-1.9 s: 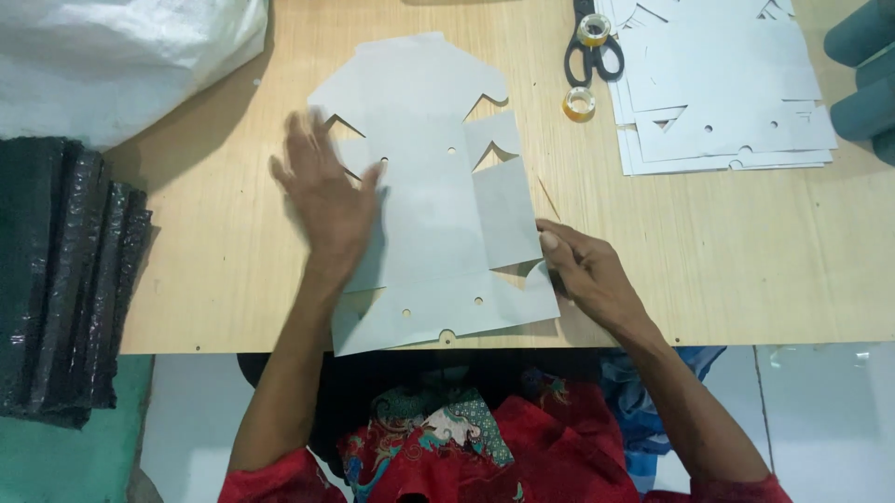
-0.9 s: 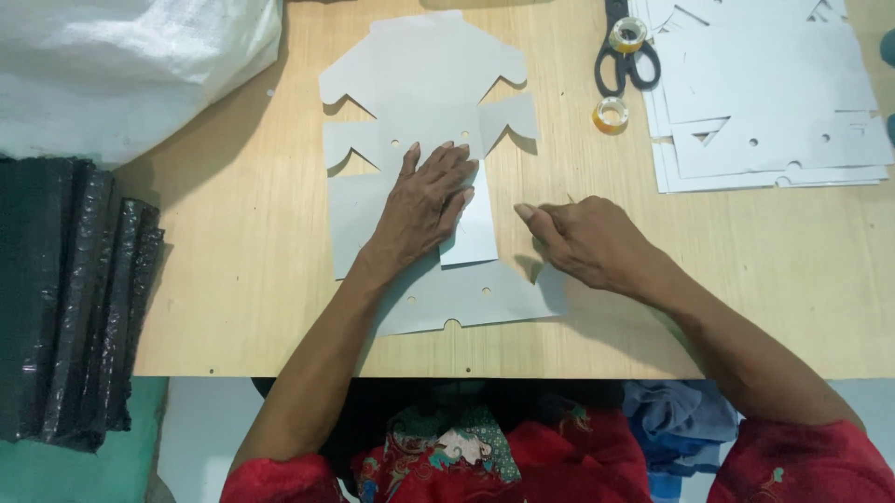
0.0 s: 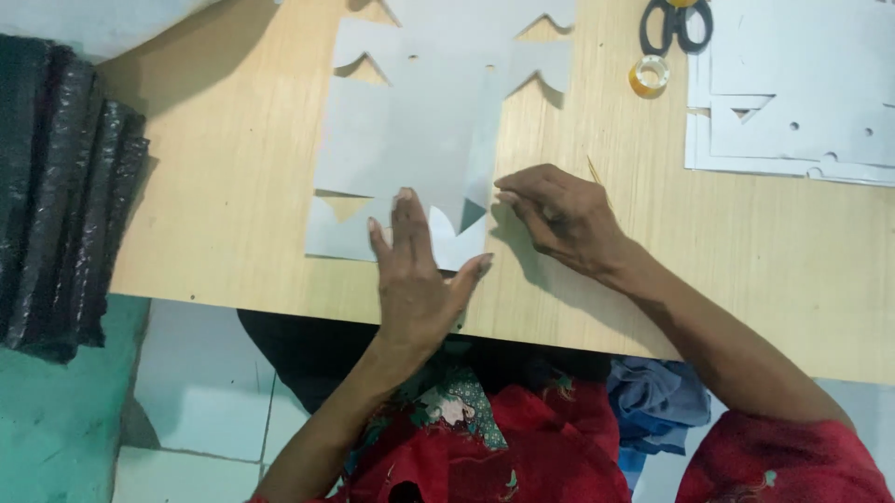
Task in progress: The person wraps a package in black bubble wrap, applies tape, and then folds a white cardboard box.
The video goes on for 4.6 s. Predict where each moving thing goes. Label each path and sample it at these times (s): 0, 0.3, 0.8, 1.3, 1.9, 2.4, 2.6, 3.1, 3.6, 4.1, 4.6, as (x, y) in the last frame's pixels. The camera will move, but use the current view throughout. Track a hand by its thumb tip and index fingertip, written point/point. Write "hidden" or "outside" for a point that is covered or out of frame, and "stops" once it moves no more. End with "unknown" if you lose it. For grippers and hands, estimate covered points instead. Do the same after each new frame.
white die-cut cardboard box: (434, 140) (405, 130) (399, 136) (393, 141) (382, 142) (382, 146) (384, 139) (406, 131) (424, 124) (348, 165) (368, 164)
left hand: (492, 260)/(414, 196) (435, 255)/(394, 214) (372, 251)/(367, 196) (357, 246)/(357, 215) (309, 215)/(292, 203) (348, 200)/(346, 205) (375, 207)/(372, 210) (389, 188)/(388, 155) (383, 193)/(382, 182) (385, 258)/(376, 258) (272, 310)/(367, 202)
right hand: (507, 200)/(499, 184) (538, 257)/(525, 215) (570, 145)/(575, 140) (443, 144)/(436, 121) (415, 168)/(416, 164) (400, 163)/(399, 171) (399, 164)/(396, 171) (434, 165)/(423, 132) (506, 232)/(494, 175) (497, 226)/(483, 175) (508, 252)/(487, 165)

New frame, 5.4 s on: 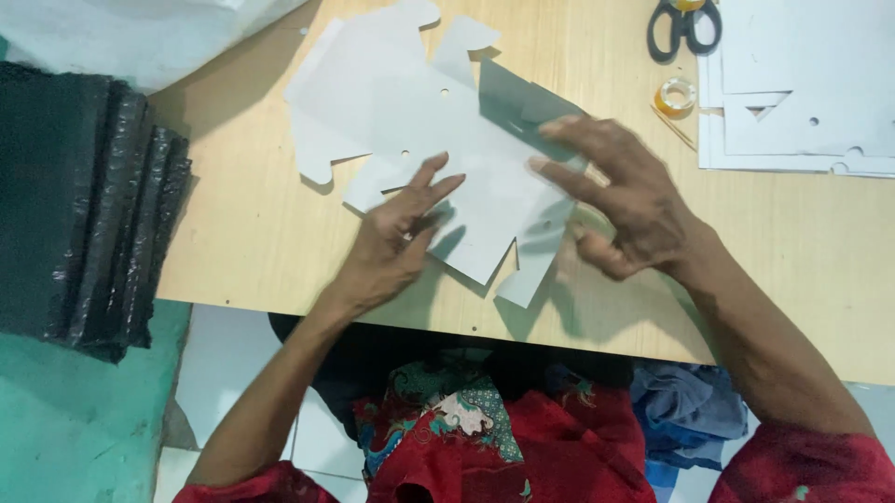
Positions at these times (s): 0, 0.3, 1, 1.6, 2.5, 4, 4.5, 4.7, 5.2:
white die-cut cardboard box: (473, 168) (476, 156) (514, 143) (524, 137) (527, 147) (529, 165) (523, 172) (517, 176) (482, 181)
left hand: (440, 226)/(459, 178) (441, 274)/(463, 227) (481, 190)/(480, 193) (510, 153)/(474, 174) (513, 166)/(513, 184) (524, 194)/(533, 197) (537, 211)/(533, 202) (536, 246)/(550, 182) (463, 232)/(468, 232)
right hand: (573, 233)/(539, 167) (552, 277)/(533, 272) (632, 195)/(615, 183) (648, 147)/(647, 146) (625, 196)/(621, 197) (592, 209)/(581, 211) (565, 217)/(550, 204) (567, 235)/(561, 166) (569, 281)/(570, 185)

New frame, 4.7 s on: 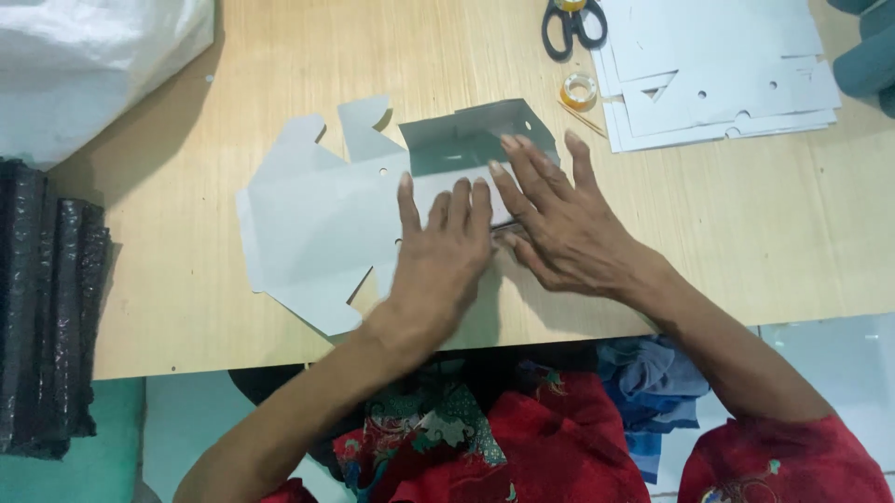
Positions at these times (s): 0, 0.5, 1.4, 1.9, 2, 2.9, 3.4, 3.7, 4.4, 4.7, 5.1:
white die-cut cardboard box: (445, 184) (413, 194) (353, 175) (336, 135) (322, 135) (343, 132) (332, 124) (328, 123) (331, 119) (326, 139) (369, 141)
left hand: (478, 248)/(478, 184) (404, 247)/(409, 246) (334, 259)/(324, 207) (304, 203)/(297, 172) (293, 192)/(294, 172) (342, 161)/(345, 165) (347, 156)/(352, 164) (352, 166)/(357, 163) (346, 176)/(354, 163) (252, 117)/(224, 68) (316, 154)/(338, 114)
right hand: (502, 233)/(482, 169) (511, 277)/(489, 187) (523, 148)/(484, 121) (463, 149)/(439, 152) (448, 155)/(425, 159) (422, 149)/(410, 148) (391, 164)/(384, 160) (385, 168)/(376, 161) (406, 208)/(355, 145) (360, 211)/(374, 164) (444, 126)/(449, 66)

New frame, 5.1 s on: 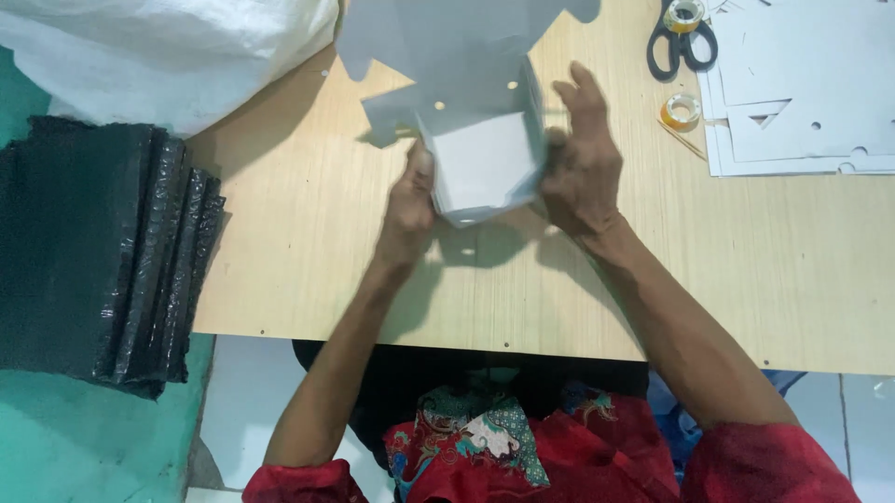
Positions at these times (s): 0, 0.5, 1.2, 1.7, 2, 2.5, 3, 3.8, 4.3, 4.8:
white die-cut cardboard box: (478, 147) (561, 124) (553, 113) (562, 108) (559, 108) (555, 106) (557, 98) (534, 100) (535, 95) (494, 144)
left hand: (427, 155)/(444, 121) (512, 232)/(516, 199) (444, 168)/(489, 159) (522, 185)/(530, 175) (527, 179)/(518, 185) (507, 168)/(504, 179) (524, 169)/(523, 167) (527, 162)/(550, 149) (524, 167)/(558, 129) (444, 119)/(435, 157)
right hand: (551, 139)/(556, 85) (710, 76)/(666, 57) (558, 161)/(561, 158) (566, 147)/(570, 138) (568, 149)/(565, 149) (568, 149)/(553, 143) (582, 151)/(566, 133) (580, 147)/(572, 145) (566, 146)/(555, 135) (522, 213)/(536, 144)

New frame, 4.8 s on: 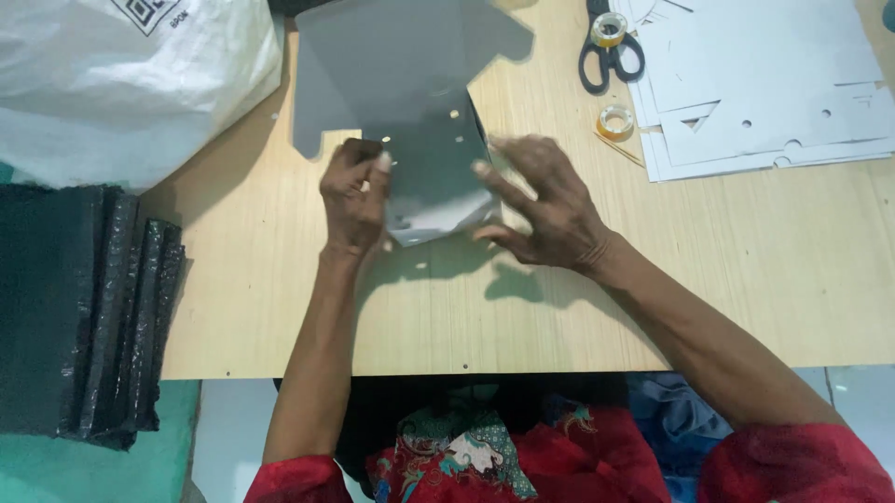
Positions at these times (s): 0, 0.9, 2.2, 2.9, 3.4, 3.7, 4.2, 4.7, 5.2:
white die-cut cardboard box: (434, 175) (415, 179) (322, 103) (324, 102) (323, 99) stops
left hand: (384, 155)/(383, 191) (340, 171)/(384, 166) (303, 145)/(270, 109) (333, 147)/(279, 103) (333, 142)/(275, 109) (329, 145)/(250, 103) (313, 134)/(287, 107) (303, 130)/(268, 93) (283, 130)/(248, 91)
right hand: (469, 239)/(469, 173) (454, 241)/(453, 170) (381, 150)/(363, 81) (380, 149)/(358, 95) (372, 149)/(363, 87) (370, 151)/(358, 94) (397, 143)/(360, 112) (391, 150)/(353, 109) (384, 150)/(351, 103)

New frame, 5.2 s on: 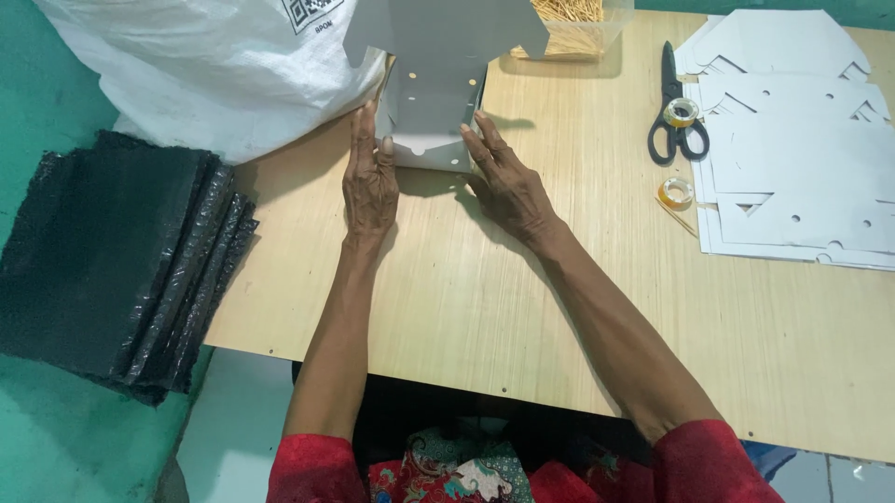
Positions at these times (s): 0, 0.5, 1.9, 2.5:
left hand: (389, 138)/(368, 98) (394, 142)/(383, 110) (419, 143)/(385, 116) (413, 147)/(367, 107)
right hand: (467, 174)/(457, 127) (466, 174)/(454, 130) (450, 151)/(462, 145) (438, 163)/(456, 116)

